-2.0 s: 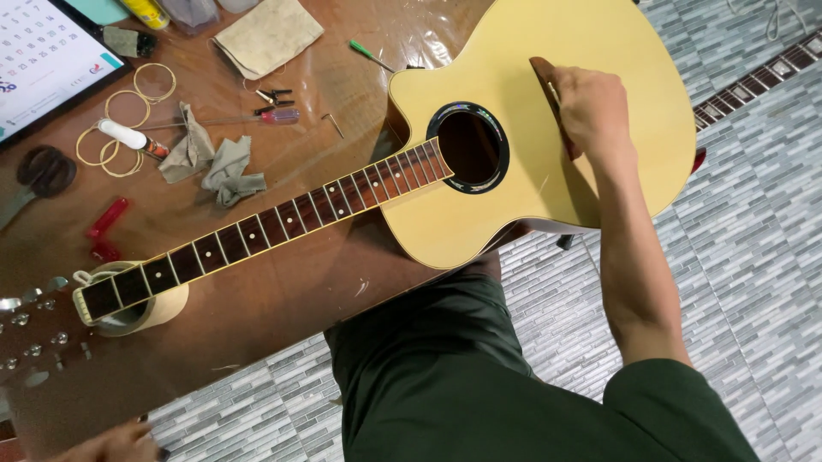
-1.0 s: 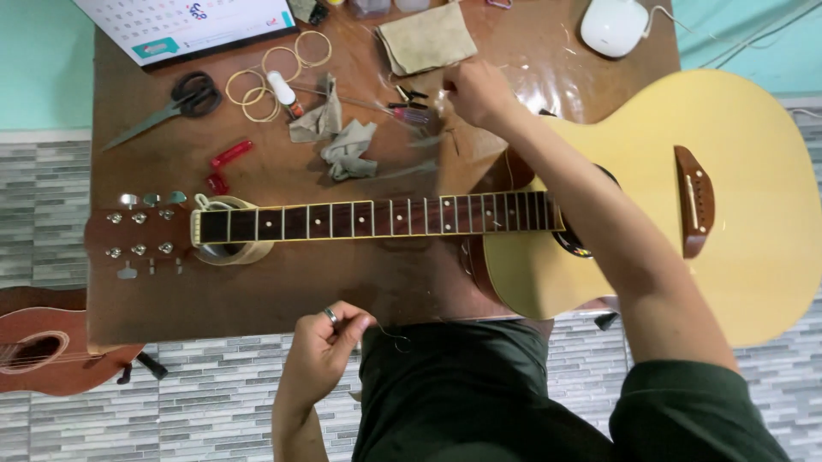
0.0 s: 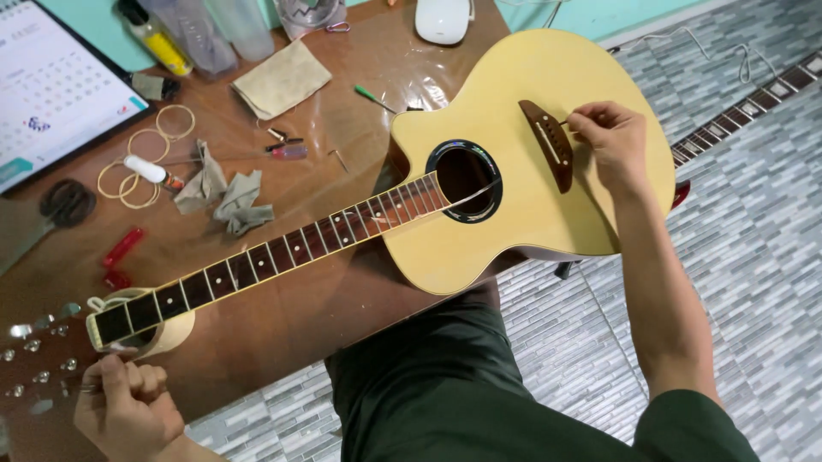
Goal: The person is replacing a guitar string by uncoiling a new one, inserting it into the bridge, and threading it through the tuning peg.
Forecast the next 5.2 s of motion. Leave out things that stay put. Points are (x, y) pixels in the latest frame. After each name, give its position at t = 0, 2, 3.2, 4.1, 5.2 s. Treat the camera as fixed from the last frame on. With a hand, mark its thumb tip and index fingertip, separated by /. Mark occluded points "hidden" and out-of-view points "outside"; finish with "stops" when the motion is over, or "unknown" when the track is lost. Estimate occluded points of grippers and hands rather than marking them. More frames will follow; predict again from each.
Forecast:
thin steel guitar string: (360, 241) (298, 225) (26, 324) (12, 328) (19, 321)
left hand: (109, 357)/(124, 367) outside (21, 336)/(32, 340) (2, 332)/outside (5, 332)/outside
right hand: (569, 114)/(575, 112) (542, 153)/(534, 156) (45, 328)/(31, 328) (34, 326)/(17, 336) (53, 305)/(33, 317)

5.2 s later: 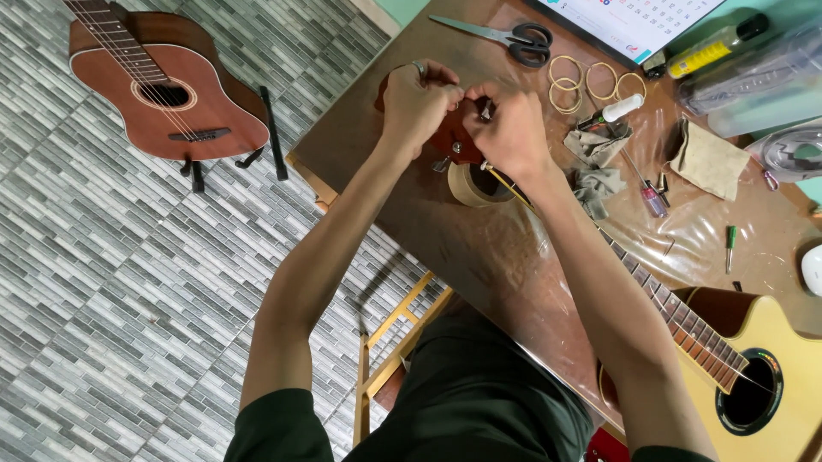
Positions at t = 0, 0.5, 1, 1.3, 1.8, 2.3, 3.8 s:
left hand: (455, 93)/(457, 89) (453, 98)/(453, 98) (442, 96)/(451, 99) (447, 98)/(455, 98) (450, 98)/(458, 97) (453, 94)/(461, 91) (458, 64)/(461, 78)
right hand: (481, 113)/(466, 103) (469, 111)/(460, 107) (461, 115)/(464, 118) (461, 115)/(482, 85) (458, 114)/(476, 105) (465, 111)/(466, 113) (479, 141)/(467, 110)

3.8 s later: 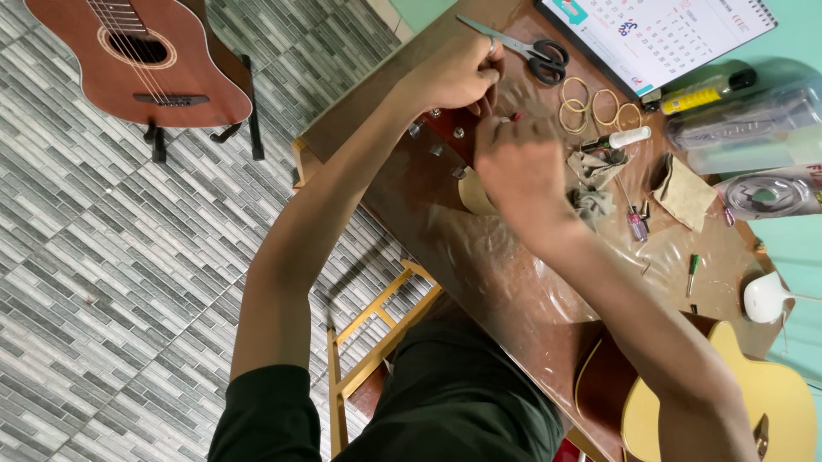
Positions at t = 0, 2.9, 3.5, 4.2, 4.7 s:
red string winder: hidden (518, 117) (518, 117) (526, 86) (502, 65)
thin steel guitar string: hidden hidden (514, 61) (426, 98) (428, 83)
left hand: (492, 71)/(494, 86) (315, 99)/(324, 59) outside (367, 104)/(371, 92) (375, 94)/(375, 86)
right hand: (507, 153)/(499, 120) (713, 411)/(722, 408) (537, 111)/(519, 91) (537, 87)/(532, 72) (508, 63)/(493, 48)

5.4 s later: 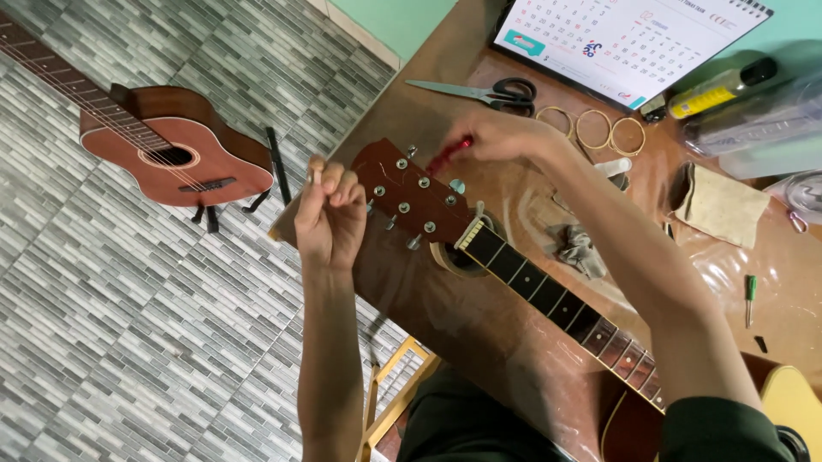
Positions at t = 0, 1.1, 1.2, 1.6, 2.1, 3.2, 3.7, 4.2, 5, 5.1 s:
red string winder: (446, 154) (430, 145) (445, 154) (451, 162) (429, 148) (446, 175) (442, 172) (433, 156) (423, 155) (423, 157)
thin steel guitar string: (381, 167) (378, 150) (380, 152) (383, 152) (383, 155) (431, 209) (415, 217) (400, 191) (427, 192) (427, 192)
left hand: (315, 180)/(316, 171) (318, 151)/(317, 144) (323, 149)/(320, 145) (327, 146)/(326, 141) (328, 142)/(325, 140) (438, 257)/(440, 261) (388, 249)/(389, 244) (366, 185)/(373, 176) (424, 187)/(421, 187) (426, 189)/(420, 188)
right hand: (448, 165)/(439, 159) (422, 128)/(431, 131) (448, 136)/(463, 137) (458, 149)/(469, 149) (425, 124)/(433, 127) (457, 160)/(463, 161) (452, 150)/(454, 152) (437, 133)/(440, 136) (421, 133)/(426, 135) (423, 133)/(429, 135)

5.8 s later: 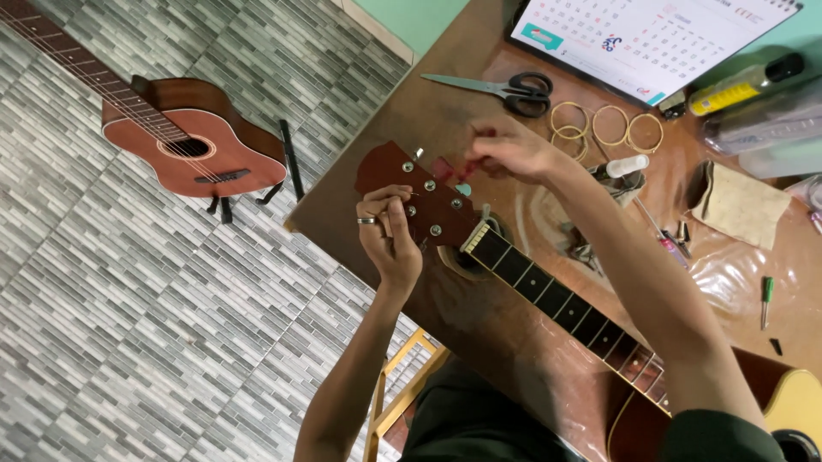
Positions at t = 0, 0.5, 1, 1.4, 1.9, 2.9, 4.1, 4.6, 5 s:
red string winder: (455, 171) (450, 157) (443, 144) (458, 133) (517, 168) (541, 177) stops
thin steel guitar string: (419, 194) (422, 191) (422, 191) (424, 196) hidden hidden (457, 178) (447, 176) (446, 182)
chrome tuning peg: (438, 172) (439, 172) (440, 169) (459, 172) (459, 172) (459, 172) hidden hidden hidden
left hand: (393, 203)/(401, 210) (393, 199)/(402, 205) (392, 198)/(402, 203) (399, 204)/(404, 206) (421, 209)/(431, 201) (467, 207)/(462, 213) (445, 188)/(443, 195) (436, 181)/(439, 176) (433, 177)/(435, 157)
right hand: (465, 155)/(474, 156) (462, 130)/(469, 135) (453, 123)/(455, 126) (484, 107)/(491, 112) (526, 224)/(524, 222) (594, 262)/(581, 262) (464, 184)/(460, 175) (445, 175)/(436, 163) (451, 184)/(439, 178)

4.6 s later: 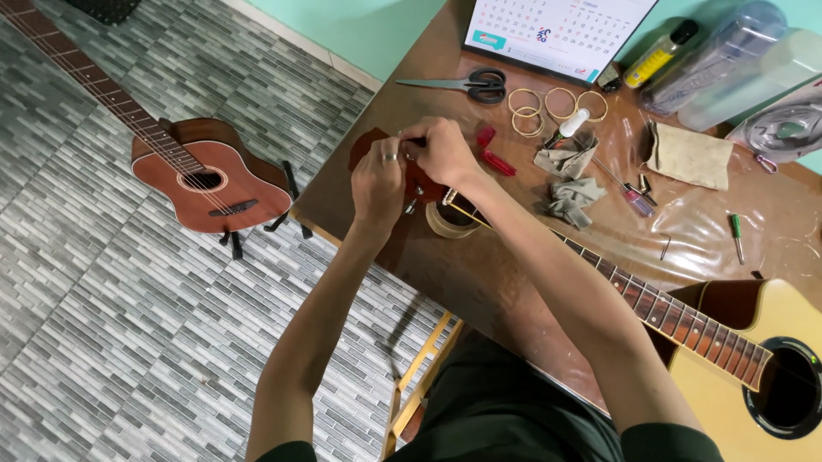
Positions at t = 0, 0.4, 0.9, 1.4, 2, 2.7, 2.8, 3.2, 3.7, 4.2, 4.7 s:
left hand: (392, 147)/(394, 141) (392, 148)/(388, 126) (405, 160)/(400, 139) (395, 130)/(384, 129) (395, 155)/(392, 138) (399, 146)/(397, 142) (399, 146)/(395, 141) (400, 126)/(394, 134) (397, 151)/(393, 143) (400, 163)/(392, 159) (406, 147)/(401, 138)

